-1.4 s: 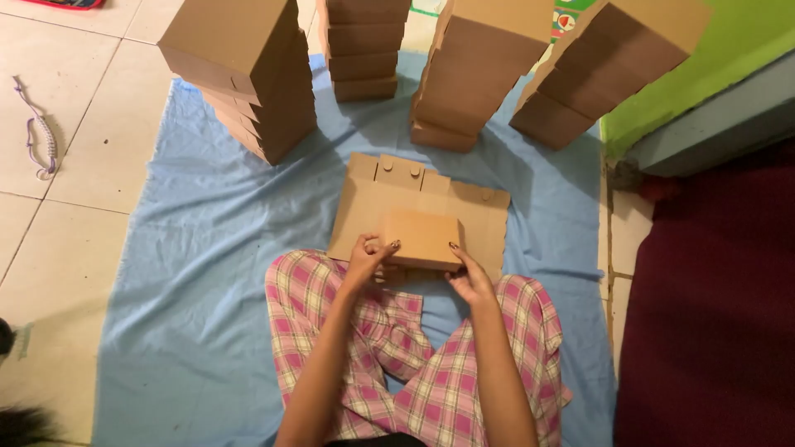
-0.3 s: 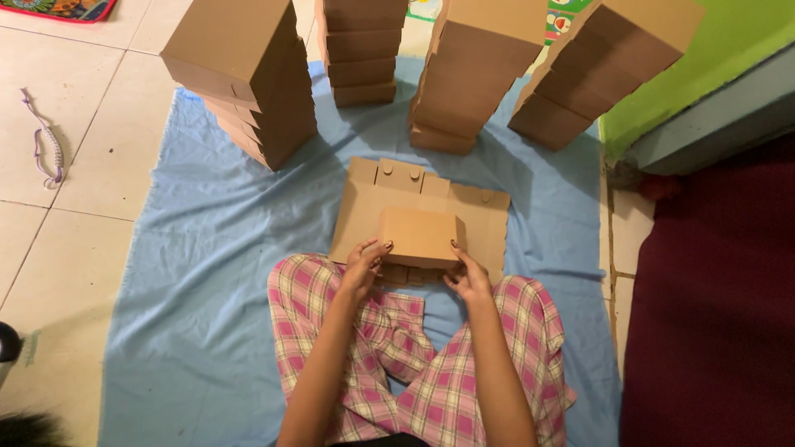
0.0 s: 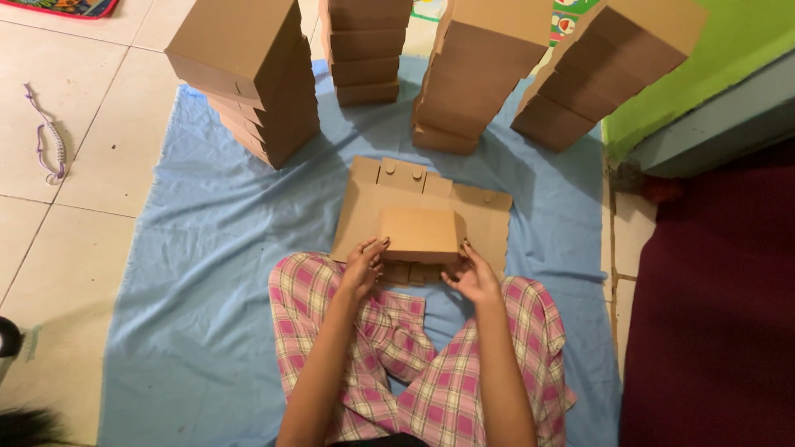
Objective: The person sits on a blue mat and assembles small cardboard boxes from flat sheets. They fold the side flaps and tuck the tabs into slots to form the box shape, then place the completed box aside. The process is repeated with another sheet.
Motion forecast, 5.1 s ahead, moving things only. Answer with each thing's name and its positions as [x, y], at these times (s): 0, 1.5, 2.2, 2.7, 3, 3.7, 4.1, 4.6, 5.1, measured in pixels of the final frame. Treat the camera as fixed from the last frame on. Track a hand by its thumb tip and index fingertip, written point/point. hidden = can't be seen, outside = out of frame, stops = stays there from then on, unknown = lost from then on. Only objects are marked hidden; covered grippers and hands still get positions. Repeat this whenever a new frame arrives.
small assembled cardboard box: [420, 235] [420, 233] [423, 238] [425, 240] [422, 237] [427, 231] [428, 229] [277, 72] [445, 219]
left hand: [390, 242]/[378, 237] [389, 242]/[378, 238] [391, 255]/[379, 238] [394, 257]/[380, 240] [398, 255]/[378, 240] [397, 253]/[383, 234] [391, 250]/[380, 232] [291, 162]/[215, 147] [418, 245]/[397, 223]
right hand: [462, 244]/[459, 253] [470, 245]/[465, 249] [455, 251]/[462, 255] [453, 246]/[460, 257] [451, 251]/[461, 261] [457, 242]/[461, 228] [459, 239]/[462, 229] [472, 252]/[464, 249] [473, 234]/[471, 229]

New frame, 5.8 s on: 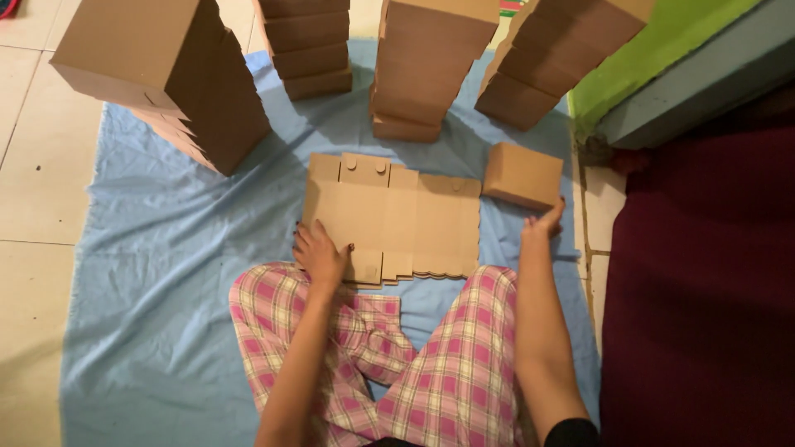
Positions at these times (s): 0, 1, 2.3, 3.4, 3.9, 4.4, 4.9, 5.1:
die-cut cardboard box sheet: [393, 222] [394, 218] [336, 251] [395, 193] [376, 193] stops
left hand: [350, 250]/[316, 222] [328, 236]/[322, 234] [313, 214]/[341, 218] [310, 216]/[346, 223] [309, 224]/[309, 221] [408, 280]/[401, 258] [398, 258]/[387, 262] [397, 260]/[386, 254]
right hand: [564, 189]/[558, 214] [437, 242]/[470, 233] [399, 267]/[411, 225] [442, 190]/[475, 162] [419, 253]/[435, 246] [420, 246]/[420, 247] [416, 252]/[414, 251] [407, 256]/[405, 253]

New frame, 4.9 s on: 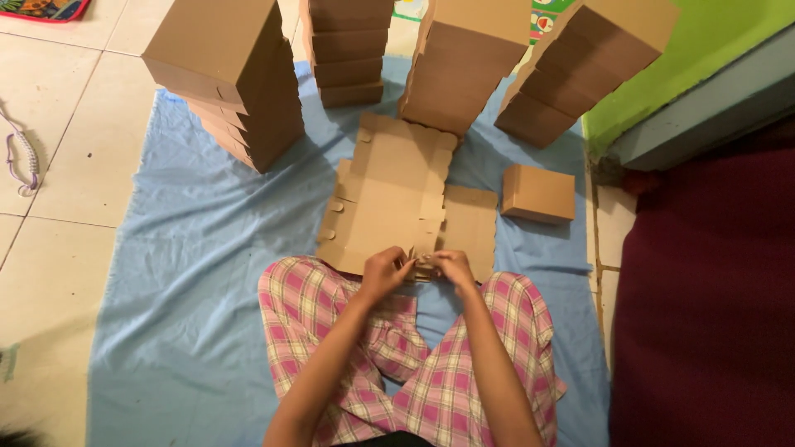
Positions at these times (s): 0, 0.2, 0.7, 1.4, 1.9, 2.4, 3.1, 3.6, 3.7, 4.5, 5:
die-cut cardboard box sheet: [391, 199] [392, 199] [390, 198] [388, 197] [389, 196] [387, 197] [387, 196] [398, 197] [404, 199] [414, 200] [419, 200]
left hand: [414, 263]/[403, 266] [413, 265]/[403, 258] [405, 266]/[406, 245] [405, 262]/[402, 244] [407, 265]/[404, 253] [406, 269]/[405, 254] [409, 270]/[408, 254] [359, 231]/[364, 234] [343, 232]/[348, 233] [370, 245]/[369, 254] [386, 263]/[379, 251]
right hand: [430, 260]/[428, 258] [422, 262]/[419, 259] [420, 261]/[419, 261] [422, 259]/[422, 255] [419, 260]/[420, 256] [413, 260]/[415, 258] [411, 255]/[413, 258] [435, 249]/[438, 247] [447, 248]/[452, 247] [397, 251]/[396, 250] [406, 255]/[413, 261]

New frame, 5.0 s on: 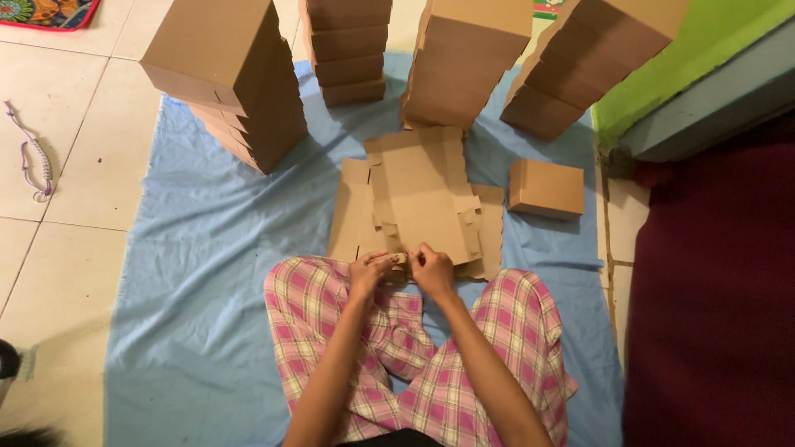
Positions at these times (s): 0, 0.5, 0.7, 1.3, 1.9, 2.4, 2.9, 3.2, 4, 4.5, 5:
left hand: [390, 264]/[383, 251] [392, 265]/[382, 246] [392, 266]/[382, 246] [390, 267]/[381, 248] [393, 266]/[386, 246] [394, 269]/[387, 246] [395, 269]/[389, 247] [396, 270]/[391, 251] [398, 271]/[395, 251] [402, 272]/[395, 253] [405, 275]/[396, 255]

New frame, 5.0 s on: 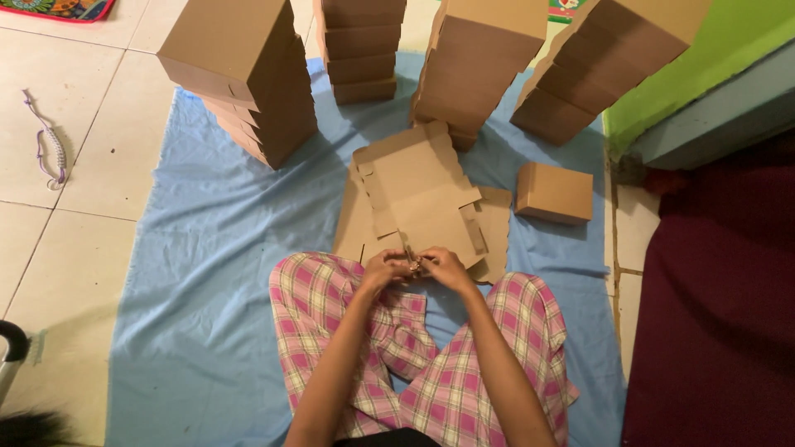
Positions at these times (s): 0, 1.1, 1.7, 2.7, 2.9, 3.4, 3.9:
die-cut cardboard box sheet: [419, 199] [424, 213] [419, 212] [401, 215] [400, 224] stops
left hand: [412, 273]/[403, 253] [388, 262]/[378, 244] [431, 279]/[425, 272] [430, 231]/[433, 222] [429, 247]/[430, 239] [432, 256]/[433, 243] [434, 257]/[434, 242]
right hand: [420, 262]/[415, 257] [452, 243]/[471, 236] [440, 241]/[458, 233] [447, 241]/[450, 249] [442, 244]/[443, 247] stops

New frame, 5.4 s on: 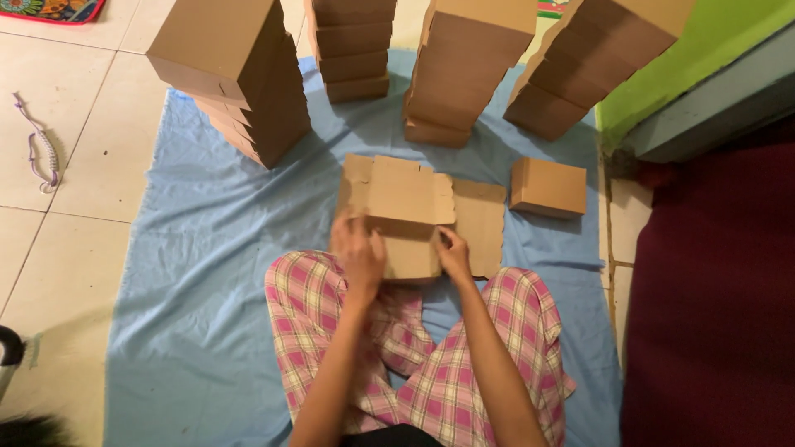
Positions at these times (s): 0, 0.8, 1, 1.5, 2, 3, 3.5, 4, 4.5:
die-cut cardboard box sheet: [401, 222] [413, 229] [436, 239] [443, 236] [449, 241] [431, 232] stops
left hand: [376, 233]/[367, 210] [398, 254]/[362, 217] [412, 269]/[384, 218] [414, 275]/[404, 230] [418, 282]/[410, 245] [393, 244]/[382, 242] [387, 249]/[385, 250] stops
right hand: [435, 242]/[438, 227] [444, 233]/[444, 224] [410, 245]/[411, 219] [415, 240]/[414, 238] [441, 229]/[447, 221] [407, 238]/[409, 235] [404, 247]/[404, 244] [407, 246]/[406, 244] [398, 247]/[401, 238]

